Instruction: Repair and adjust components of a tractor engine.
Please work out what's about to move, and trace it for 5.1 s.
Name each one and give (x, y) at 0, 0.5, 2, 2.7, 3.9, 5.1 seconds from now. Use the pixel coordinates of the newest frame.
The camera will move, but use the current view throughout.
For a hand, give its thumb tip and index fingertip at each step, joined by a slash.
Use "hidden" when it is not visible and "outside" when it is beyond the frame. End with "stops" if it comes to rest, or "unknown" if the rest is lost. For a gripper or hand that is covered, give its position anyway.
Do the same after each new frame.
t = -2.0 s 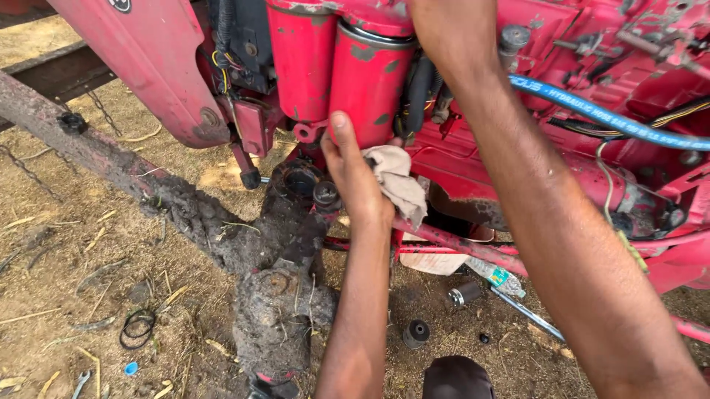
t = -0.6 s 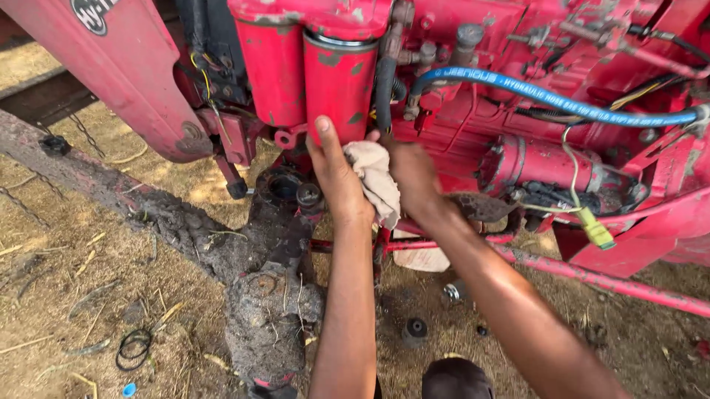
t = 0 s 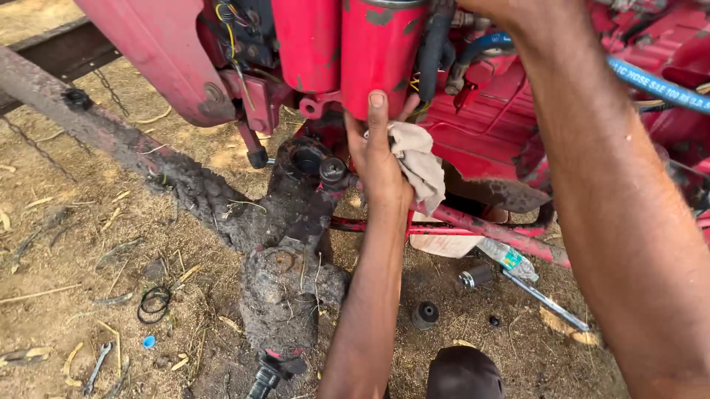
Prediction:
beige cloth rag: (417, 164) (421, 154) (445, 179) (433, 185) (441, 165) (433, 170)
left hand: (371, 99)/(357, 84) (367, 82)/(377, 82) (366, 136)/(386, 128) (366, 141)/(384, 136) (370, 116)/(390, 108) (365, 119)/(386, 114)
right hand: outside outside (477, 36)/(450, 25) (453, 44)/(480, 21) (441, 28)/(468, 17) (436, 38)/(460, 36)

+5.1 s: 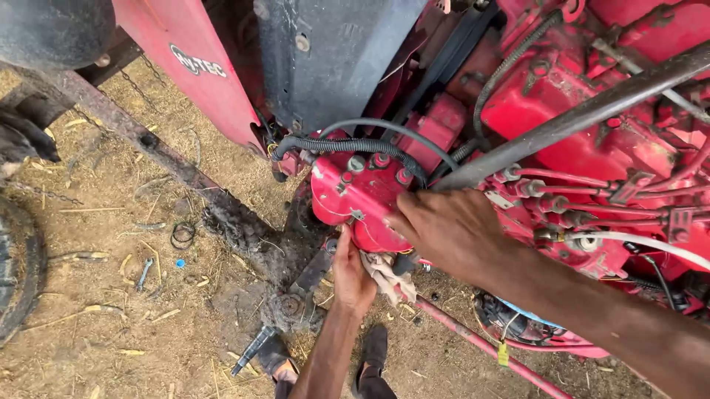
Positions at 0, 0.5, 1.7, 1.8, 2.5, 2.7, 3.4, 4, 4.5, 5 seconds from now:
beige cloth rag: (388, 279) (377, 263) (362, 272) (370, 279) (386, 286) (387, 286) (390, 301) (293, 202) (389, 171) (470, 245)
left hand: (343, 228)/(365, 215) (346, 239)/(362, 232) (335, 283)/(329, 266) (327, 260)/(317, 240) (339, 220)/(379, 214) (348, 222)/(367, 210) (348, 217)/(370, 205) (314, 226)/(306, 209) (360, 198)/(374, 173) (476, 246)/(475, 222)
right hand: (392, 219)/(415, 213) (419, 243)/(426, 252) (353, 283)/(344, 268) (366, 271)/(357, 271) (398, 255)/(396, 251) (396, 252)/(390, 240) (399, 282)/(393, 287) (368, 284)/(366, 246) (430, 215)/(430, 201) (591, 326)/(593, 299)

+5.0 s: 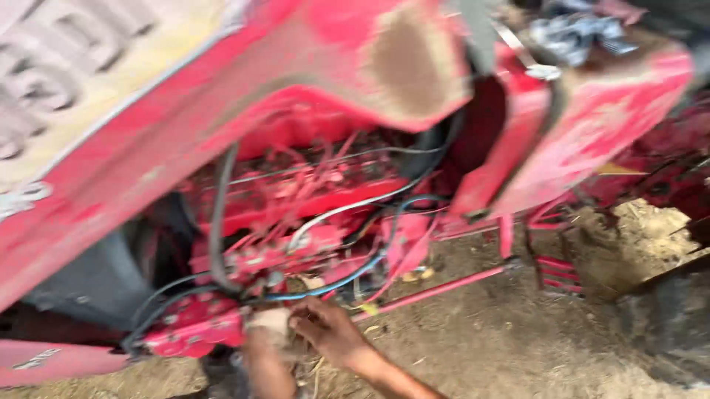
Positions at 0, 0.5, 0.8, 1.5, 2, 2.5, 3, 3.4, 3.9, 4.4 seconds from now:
beige cloth rag: (272, 329) (432, 292) (392, 331) outside hidden hidden hidden hidden hidden hidden
long silver ring spanner: (519, 49) (448, 50) (445, 79) outside (241, 382) (219, 338) outside (214, 350) (221, 341) (207, 376)
left hand: (271, 328)/(264, 315) (405, 260)/(423, 263) (367, 312)/(363, 283) outside outside (179, 370)/(180, 347) (185, 355)/(180, 352) (180, 352)/(187, 337) (181, 345)/(188, 341) (189, 344)/(192, 338)
right hand: (301, 327)/(295, 314) (454, 82)/(462, 73) (454, 105)/(457, 104) outside (251, 383)/(264, 393) (222, 332)/(232, 330) (209, 369)/(208, 368) (218, 345)/(226, 342) (227, 337)/(236, 335) (220, 359)/(221, 360)

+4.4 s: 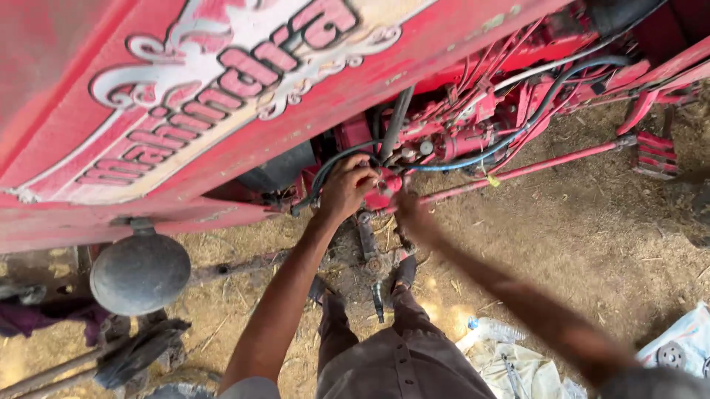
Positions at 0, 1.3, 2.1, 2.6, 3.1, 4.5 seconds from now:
long silver ring spanner: (395, 205) (409, 191) (404, 184) (400, 178) (399, 193) (403, 191)
right hand: (396, 194)/(393, 196) (406, 185)/(403, 191) (405, 180)/(403, 184) (407, 180)/(405, 175) (400, 191)/(400, 199) (405, 189)/(408, 195)

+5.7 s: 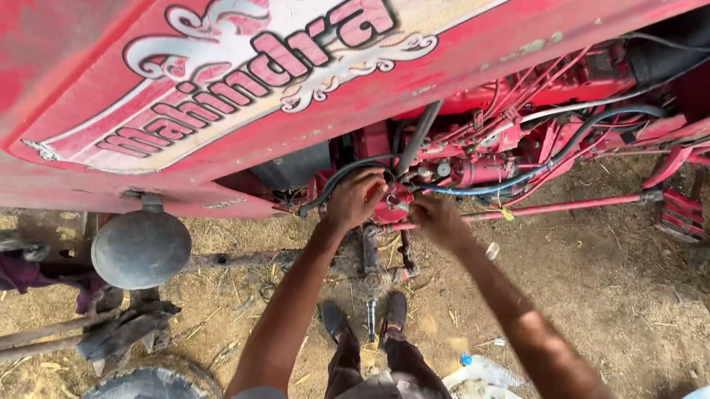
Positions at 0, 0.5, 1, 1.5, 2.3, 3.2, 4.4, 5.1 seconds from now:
long silver ring spanner: (426, 219) (443, 216) (446, 221) (457, 213) (400, 215) (382, 225) (372, 198) (368, 202)
left hand: (385, 187)/(381, 183) (390, 195)/(383, 185) (376, 192)/(383, 182) (378, 201)/(390, 185) (373, 256)/(368, 237) (342, 190)/(347, 187) (347, 188)/(348, 186) (348, 182)/(346, 186)
right hand: (417, 204)/(413, 210) (425, 221)/(430, 199) (414, 229)/(438, 196) (433, 204)/(430, 205) (411, 221)/(411, 218) (369, 200)/(365, 207) (370, 195)/(369, 198) (367, 199)/(365, 198)

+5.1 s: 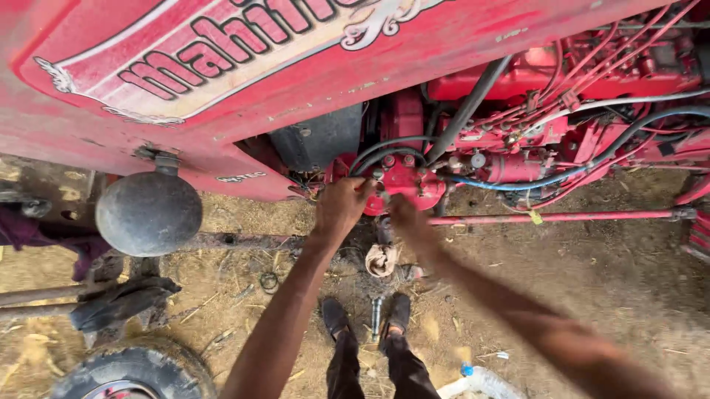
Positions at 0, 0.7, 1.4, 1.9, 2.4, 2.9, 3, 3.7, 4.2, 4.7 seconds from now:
long silver ring spanner: (390, 205) (383, 208) (393, 179) (394, 200) (397, 194) (395, 180) (394, 177) (395, 174) (392, 199) (382, 206)
right hand: (390, 202)/(388, 200) (391, 213)/(387, 218) (400, 175)/(405, 179) (401, 206)/(404, 207) (401, 195)/(399, 195) (401, 178)/(403, 184) (397, 174)/(406, 180) (404, 172)/(411, 177) (401, 199)/(398, 204) (391, 214)/(388, 215)

